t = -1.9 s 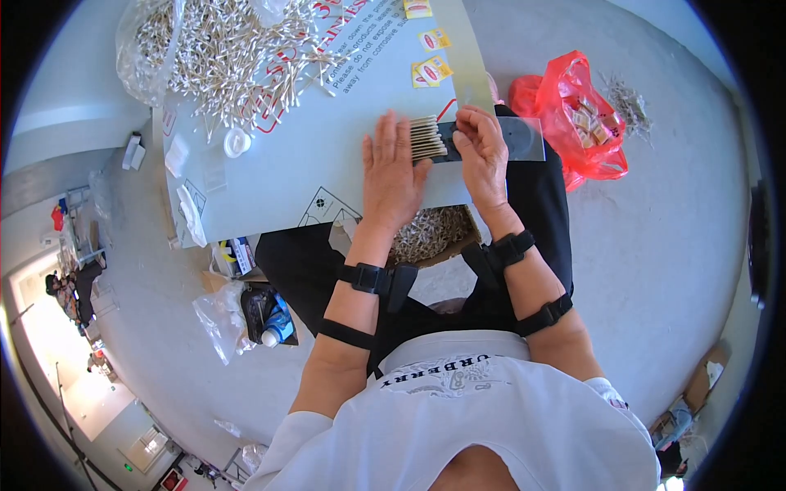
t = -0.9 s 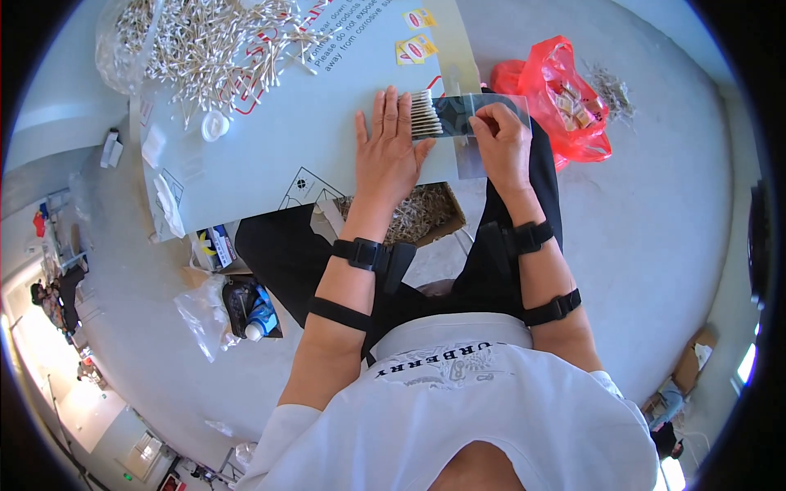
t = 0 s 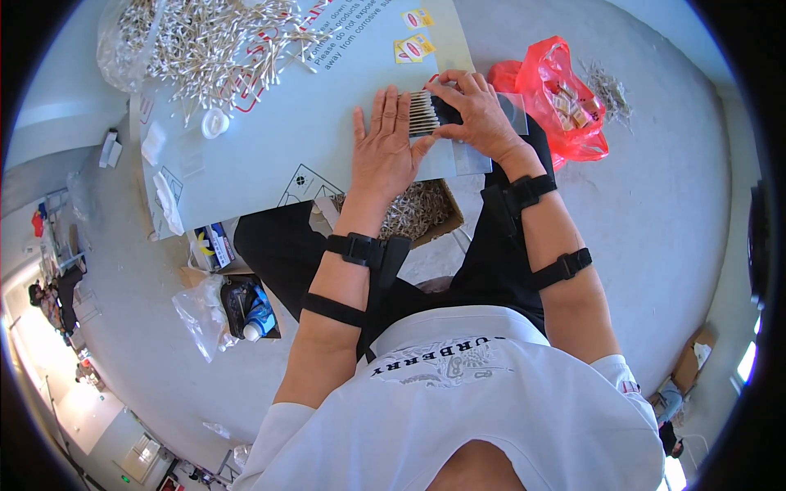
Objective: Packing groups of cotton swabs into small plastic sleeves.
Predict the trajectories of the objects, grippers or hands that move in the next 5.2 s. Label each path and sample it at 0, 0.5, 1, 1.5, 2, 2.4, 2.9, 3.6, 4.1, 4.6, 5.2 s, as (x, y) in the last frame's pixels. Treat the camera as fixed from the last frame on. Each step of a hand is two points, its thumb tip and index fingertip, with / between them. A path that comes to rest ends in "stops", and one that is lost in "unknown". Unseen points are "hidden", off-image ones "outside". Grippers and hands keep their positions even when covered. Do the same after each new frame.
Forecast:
first bunch of cotton swabs: (414, 114) (416, 114) (417, 115) (419, 111) (449, 114) (458, 114) (470, 110) (491, 102) (474, 114) stops
clear plastic sleeve: (500, 115) (490, 112) (492, 113) (481, 111) (482, 112) (483, 113) (487, 111) (492, 104) (485, 113) stops
yellow paper label: (409, 50) (409, 50) (409, 50) (409, 50) (409, 50) (409, 50) (409, 50) (409, 50) (404, 51) (398, 37) (393, 28)
left hand: (432, 137)/(404, 94) (431, 139)/(408, 94) (435, 139)/(407, 95) (438, 134)/(407, 92) (461, 143)/(433, 97) (472, 141)/(447, 94) (447, 107)/(416, 71) (487, 111)/(461, 68) (404, 56)/(391, 36) (400, 52)/(393, 45) (380, 37)/(365, 34)
right hand: (437, 126)/(429, 87) (467, 106)/(472, 94) (459, 109)/(460, 111) (475, 106)/(481, 104) (466, 114)/(471, 114) (463, 112)/(467, 113) (521, 91)/(532, 96) (478, 101)/(474, 103) (473, 105)/(472, 108) stops

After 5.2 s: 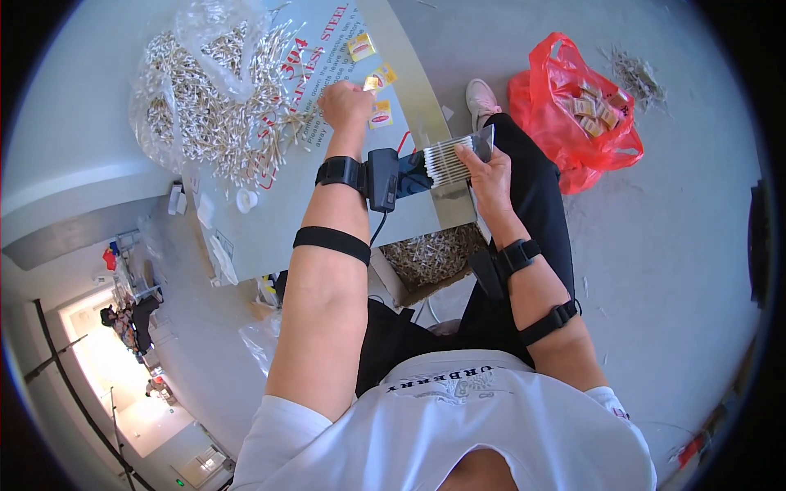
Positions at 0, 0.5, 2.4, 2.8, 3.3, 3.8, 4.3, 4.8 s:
clear plastic sleeve: (465, 155) (465, 155) (460, 156) (447, 161) (434, 163) stops
yellow paper label: (373, 85) (420, 160) (448, 159) stops
second bunch of cotton swabs: hidden hidden hidden hidden hidden hidden (327, 169) (348, 174)
left hand: (369, 94)/(356, 95) (409, 151)/(408, 153) (452, 189)/(424, 150) (320, 154)/(304, 152) (330, 164)/(323, 160) (322, 181)/(314, 177) (323, 182)/(316, 180) (348, 181)/(333, 165)
right hand: (457, 146)/(457, 148) (456, 143)/(455, 146) (471, 132)/(462, 144) (474, 144)/(478, 129) (379, 166)/(378, 157) (350, 129)/(350, 120) (348, 121)/(352, 121) (358, 125)/(355, 127)

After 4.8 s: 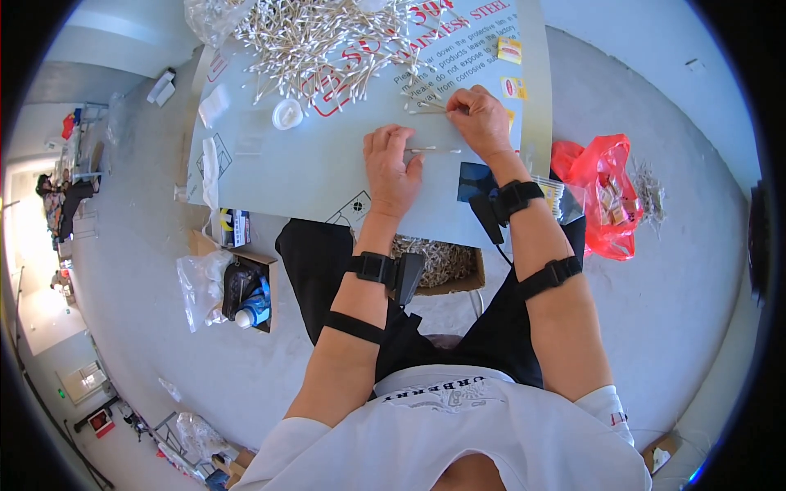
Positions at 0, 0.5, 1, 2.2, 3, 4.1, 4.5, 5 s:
left hand: (417, 156)/(417, 133) (410, 164)/(407, 139) (393, 161)/(394, 148) (384, 146)/(377, 128) (428, 168)/(425, 142) (414, 89)/(393, 77) (407, 101)/(404, 98) (403, 83)/(396, 85)
right hand: (454, 110)/(450, 110) (444, 107)/(440, 98) (459, 138)/(459, 126) (474, 171)/(478, 172) (438, 94)/(446, 88) (439, 178)/(442, 164) (445, 131)/(453, 115) (440, 113)/(444, 105)

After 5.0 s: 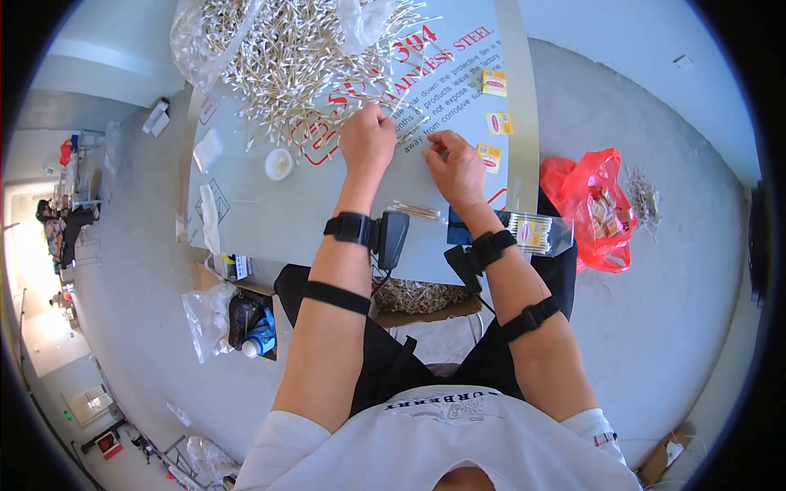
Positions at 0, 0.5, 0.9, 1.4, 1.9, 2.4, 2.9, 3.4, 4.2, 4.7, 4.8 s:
second bunch of cotton swabs: (419, 211) (419, 211) (419, 211) (419, 211) (419, 211) (426, 211) (411, 216) (411, 216) (411, 216) (434, 210) (434, 198)
left hand: (389, 122)/(383, 125) (407, 151)/(403, 147) (407, 153)/(405, 150) (413, 163)/(416, 145) (417, 166)/(421, 158) (423, 201)/(423, 196) (361, 154)/(347, 129) (361, 155)/(344, 129) (367, 154)/(370, 132) (447, 221)/(429, 176) (447, 214)/(426, 165)
right hand: (427, 153)/(431, 143) (401, 106)/(401, 98) (416, 102)/(415, 101) (430, 145)/(428, 144) (397, 113)/(393, 111) (423, 125)/(422, 115) (368, 124)/(357, 122) (389, 126)/(390, 123) (433, 164)/(433, 164) (473, 187)/(471, 179) (474, 196)/(474, 189)

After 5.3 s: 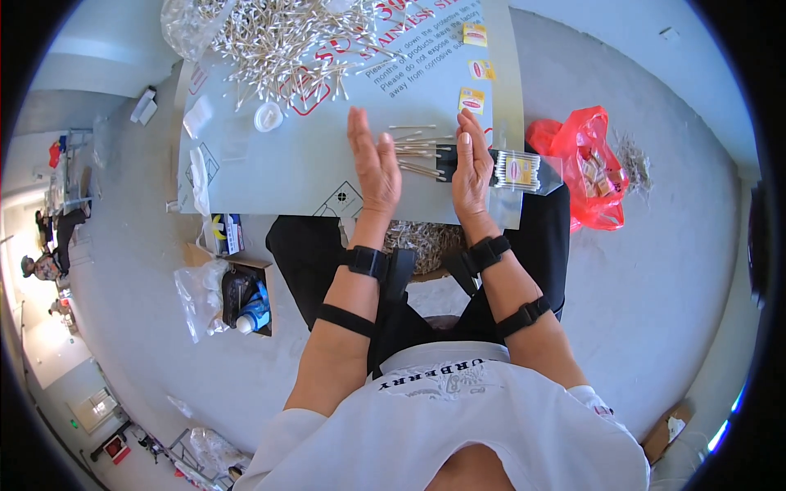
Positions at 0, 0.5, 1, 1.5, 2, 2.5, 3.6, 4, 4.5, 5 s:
second bunch of cotton swabs: (419, 152) (423, 152) (430, 149) (432, 150) (434, 151) (432, 158) (439, 157) stops
left hand: (398, 134)/(368, 107) (407, 135)/(394, 110) (426, 156)/(426, 137) unknown
right hand: (465, 133)/(458, 116) (469, 122)/(462, 112) (469, 144)/(464, 135) (475, 147)/(470, 139) (474, 129)/(466, 115) (478, 140)/(471, 123) (484, 145)/(475, 129) (478, 123)/(465, 108) (463, 185)/(460, 140) (469, 149)/(475, 122)

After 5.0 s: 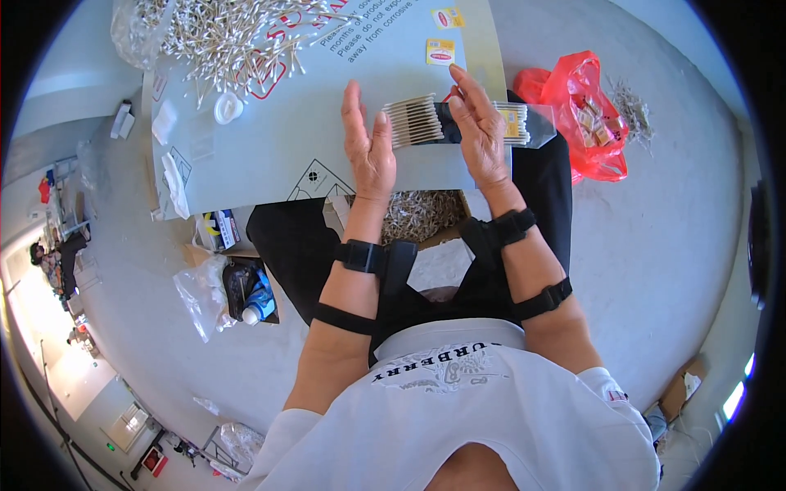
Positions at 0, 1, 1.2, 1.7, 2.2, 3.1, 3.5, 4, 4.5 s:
clear plastic sleeve: (523, 125) (523, 125) (523, 125) (526, 125) (503, 123) (493, 126) stops
second bunch of cotton swabs: (413, 122) (442, 120) (441, 121) (445, 120) (458, 121) (483, 122) (486, 121) (489, 124) (495, 125)
left hand: (396, 113)/(362, 82) (420, 96)/(402, 68) (449, 125)/(424, 80) (463, 152)/(440, 100) unknown
right hand: (443, 104)/(445, 75) (463, 100)/(462, 74) (465, 135)/(463, 88) (461, 142)/(454, 105) (489, 130)/(493, 95) (508, 98)/(497, 105) (512, 98)/(501, 108) (511, 98)/(501, 103) (520, 100)/(507, 119)

